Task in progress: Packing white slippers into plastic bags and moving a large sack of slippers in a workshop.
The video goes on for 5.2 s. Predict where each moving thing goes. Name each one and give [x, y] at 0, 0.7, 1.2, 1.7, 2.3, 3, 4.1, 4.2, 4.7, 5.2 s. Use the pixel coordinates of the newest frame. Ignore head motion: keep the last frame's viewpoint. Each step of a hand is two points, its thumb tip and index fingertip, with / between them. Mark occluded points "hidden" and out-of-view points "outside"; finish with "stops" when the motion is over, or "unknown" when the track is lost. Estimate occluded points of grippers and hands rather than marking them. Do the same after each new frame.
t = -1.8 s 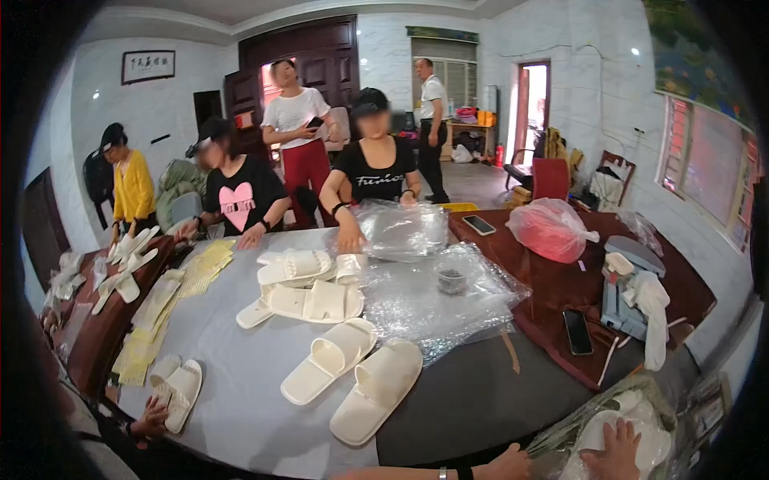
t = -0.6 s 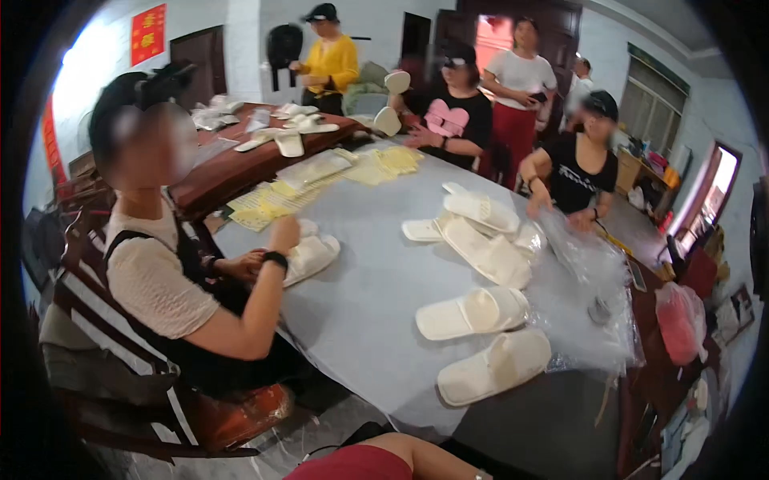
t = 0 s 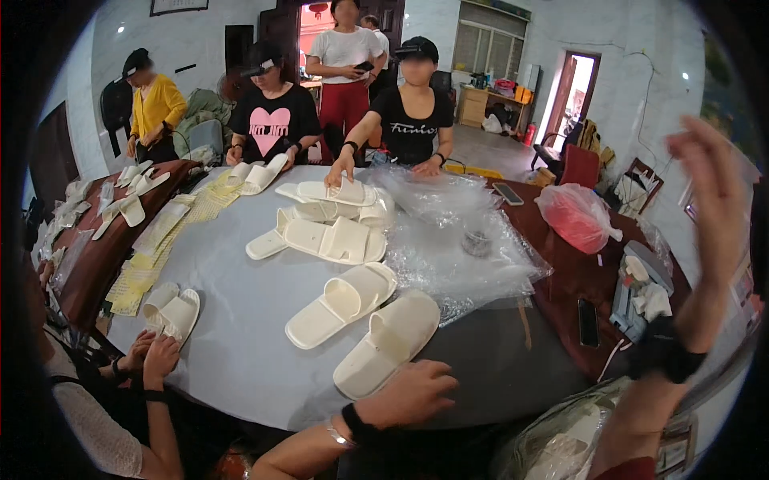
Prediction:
white slipper: [341, 305] [347, 306] [303, 322] [305, 320] [304, 320] stops
white slipper: [387, 343] [384, 339] [345, 356] [345, 354] [346, 352] [344, 356] [337, 361] stops
clear plastic bag: hidden [456, 267] [453, 257] [446, 236] [436, 226] [385, 277] [368, 329] [371, 326] [455, 352] [469, 360]
left hand: [453, 404]/[458, 385] [363, 322]/[362, 315] [326, 338]/[322, 325] [326, 334]/[323, 317] [323, 330]/[322, 317] [318, 338]/[315, 324] [299, 330]/[305, 333] [290, 333]/[295, 339] [379, 381]/[374, 371] [420, 390]/[435, 385]
right hand: [693, 171]/[691, 143] [455, 296]/[464, 287] [444, 288]/[450, 285] [461, 251]/[465, 254] [464, 232]/[468, 237] [416, 321]/[420, 321] [461, 347]/[459, 336] [471, 340]/[468, 332] [590, 359]/[585, 344] [421, 414]/[433, 376]

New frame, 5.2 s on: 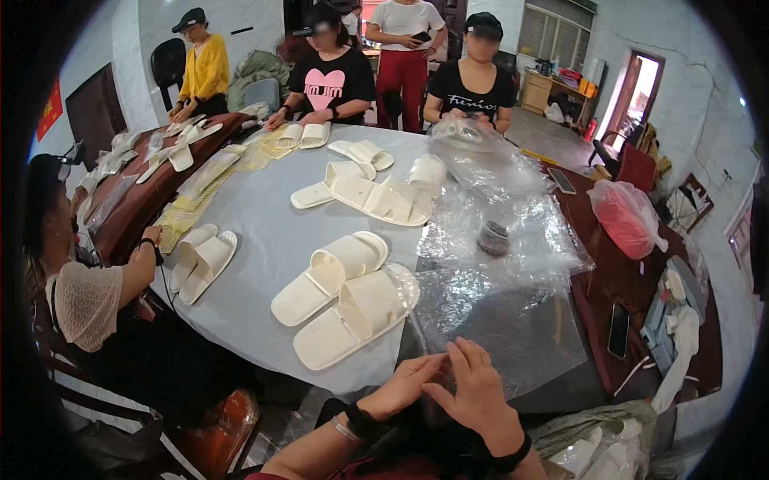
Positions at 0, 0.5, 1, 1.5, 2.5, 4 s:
white slipper: [329, 277] [329, 277] [329, 277] [329, 277] [329, 277] [352, 275]
white slipper: [357, 316] [357, 316] [357, 316] [357, 316] [357, 316] [382, 317]
clear plastic bag: [493, 336] [495, 340] [488, 366] [589, 286] [508, 347] [509, 354]
left hand: [437, 360]/[453, 358] [451, 371]/[458, 363] [401, 332]/[417, 329] [524, 435]/[577, 422] [454, 407]/[469, 391] [361, 299]/[355, 284]
right hand: [433, 385]/[454, 347] [455, 383]/[473, 345] [493, 355]/[504, 331] [631, 339]/[639, 329] [454, 417]/[455, 380] [498, 374]/[504, 370]

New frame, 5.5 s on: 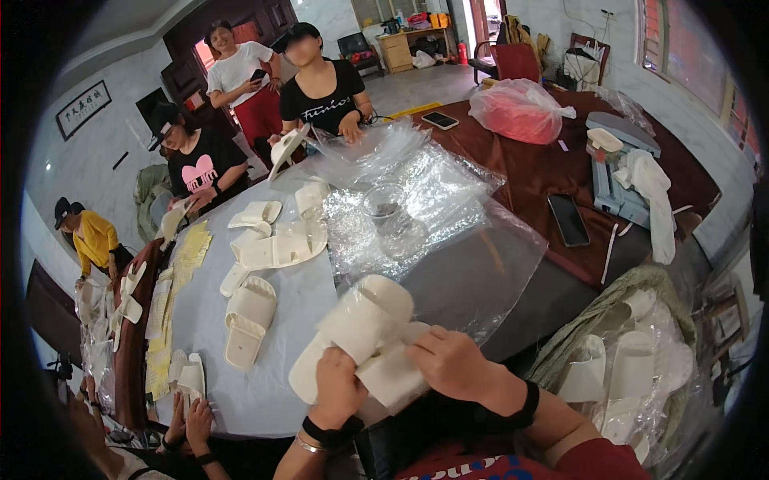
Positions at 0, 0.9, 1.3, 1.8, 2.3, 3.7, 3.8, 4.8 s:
white slipper: [351, 334] [420, 314] [419, 309] [407, 321] [402, 315] [406, 329] [408, 329] [731, 281]
white slipper: [396, 374] [464, 355] [469, 341] [444, 364] [449, 356] [468, 345] [472, 346] [727, 346]
clear plastic bag: [463, 294] [446, 326] [439, 330] [429, 342] [428, 336] [447, 338] [451, 339] [719, 336]
left hand: [362, 369]/[362, 350] [436, 340]/[429, 328] [438, 338]/[432, 321] [330, 366]/[319, 350] [418, 382]/[400, 341] [380, 384]/[380, 373] [383, 385]/[383, 373] [493, 393]/[495, 365]
right hand: [425, 361]/[418, 353] [380, 415]/[365, 397] [383, 449]/[372, 434] [430, 366]/[420, 333] [425, 385]/[416, 357] [402, 396]/[378, 366] [399, 394]/[375, 362] unknown

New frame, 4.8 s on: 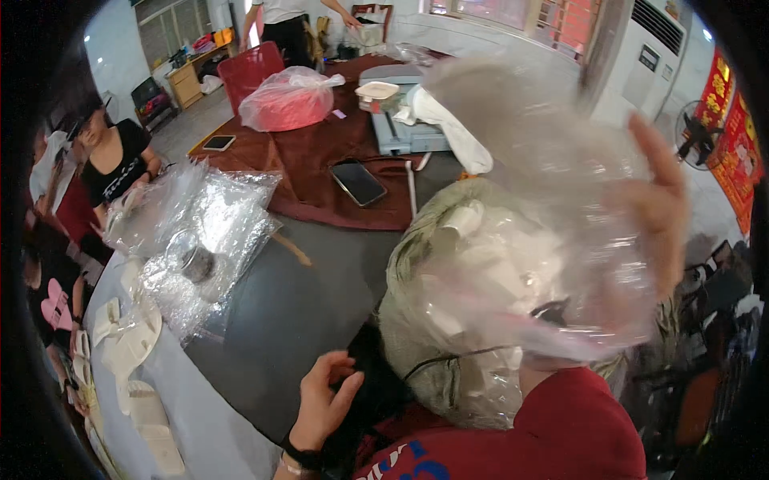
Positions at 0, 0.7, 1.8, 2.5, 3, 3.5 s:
white slipper: [529, 144] [479, 240] [460, 252] stops
white slipper: [577, 210] [535, 273] hidden hidden [491, 298] [491, 298]
clear plastic bag: [547, 210] [496, 271] [471, 276] stops
large green woven sack of slippers: [481, 306] [481, 300] [436, 281] stops
clear plastic bag: hidden hidden [194, 278] [114, 297] [119, 354] [143, 360]
left hand: [357, 378]/[341, 354] [318, 291]/[327, 293] [164, 313]/[156, 309] [108, 312]/[111, 298] [105, 394]/[101, 387] [127, 370]/[109, 367]
right hand: [589, 200]/[612, 166] [415, 318]/[423, 269] [358, 330]/[349, 281] [353, 331]/[339, 296] [135, 296]/[105, 251] [204, 415]/[166, 370]

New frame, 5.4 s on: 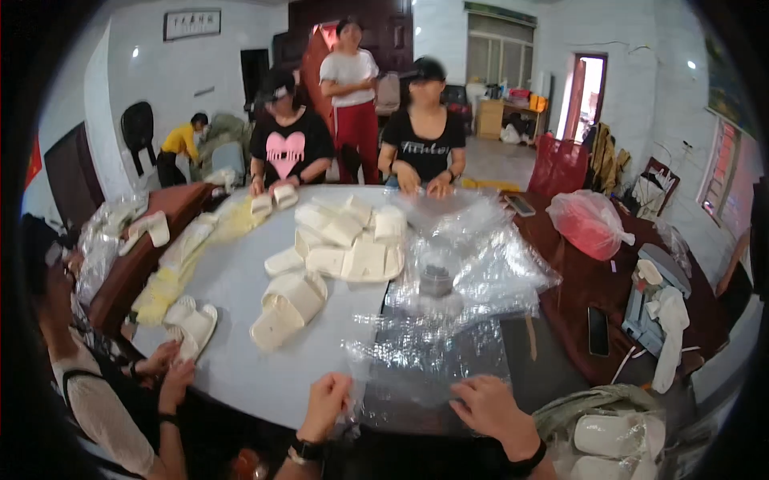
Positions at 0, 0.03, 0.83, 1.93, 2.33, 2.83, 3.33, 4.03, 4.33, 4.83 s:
clear plastic bag: [427, 366] [423, 368] [410, 375] [420, 369] [416, 373] [422, 376] [441, 369] [413, 383] [403, 384] [409, 381]
left hand: [350, 381]/[348, 391] [349, 380]/[347, 390] [353, 395]/[330, 366] [358, 380]/[347, 367] [347, 381]/[342, 376] [346, 385]/[344, 383] [369, 388]/[370, 395] [341, 433]/[341, 427] [318, 391]/[316, 376] [338, 385]/[338, 378]
right hand: [458, 406]/[459, 395] [457, 407]/[459, 394] [447, 419]/[450, 399] [445, 418]/[450, 398] [441, 378]/[441, 343] [419, 331]/[422, 303] [424, 396]/[429, 377] [439, 371]/[445, 349] [440, 375]/[455, 347] [457, 364]/[462, 359]

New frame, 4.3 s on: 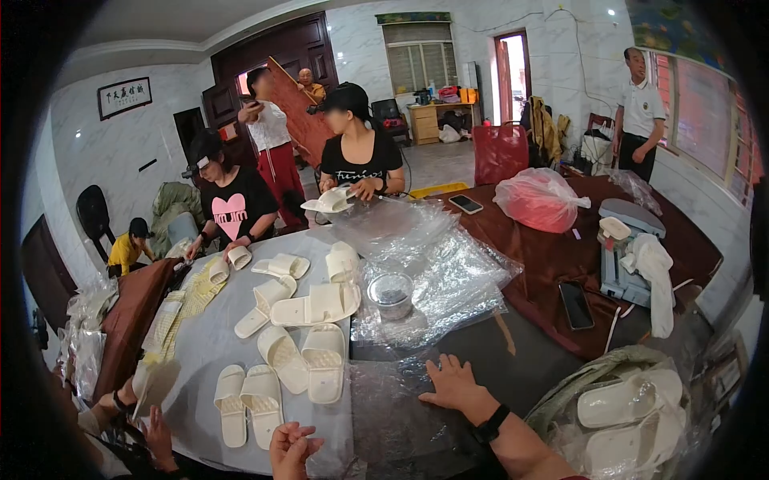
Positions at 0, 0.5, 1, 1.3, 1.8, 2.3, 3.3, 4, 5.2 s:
clear plastic bag: [387, 414] [392, 410] [403, 396] [406, 381] [413, 391] [409, 383] [406, 406] [443, 386] [453, 380]
white slipper: [232, 404] [232, 404] [232, 404] [232, 404] [232, 404] [232, 404] [232, 404] [233, 401] [342, 401]
white slipper: [263, 406] [263, 406] [263, 406] [263, 406] [263, 406] [263, 406] [263, 406] [269, 398] [358, 444]
left hand: [305, 440]/[300, 427] [322, 431]/[321, 424] [305, 411]/[308, 403] [349, 416]/[350, 407] [369, 428]/[378, 412] [372, 424]/[365, 407] [338, 424]/[323, 399] [252, 393]/[240, 390] [350, 425]/[348, 415]
right hand: [422, 396]/[430, 365] [435, 381]/[439, 375] [496, 331]/[499, 321] [520, 344]/[523, 331] [401, 441]/[403, 416] [382, 435]/[383, 404] [420, 429]/[434, 434] [427, 410]/[438, 416] [411, 425]/[422, 425]

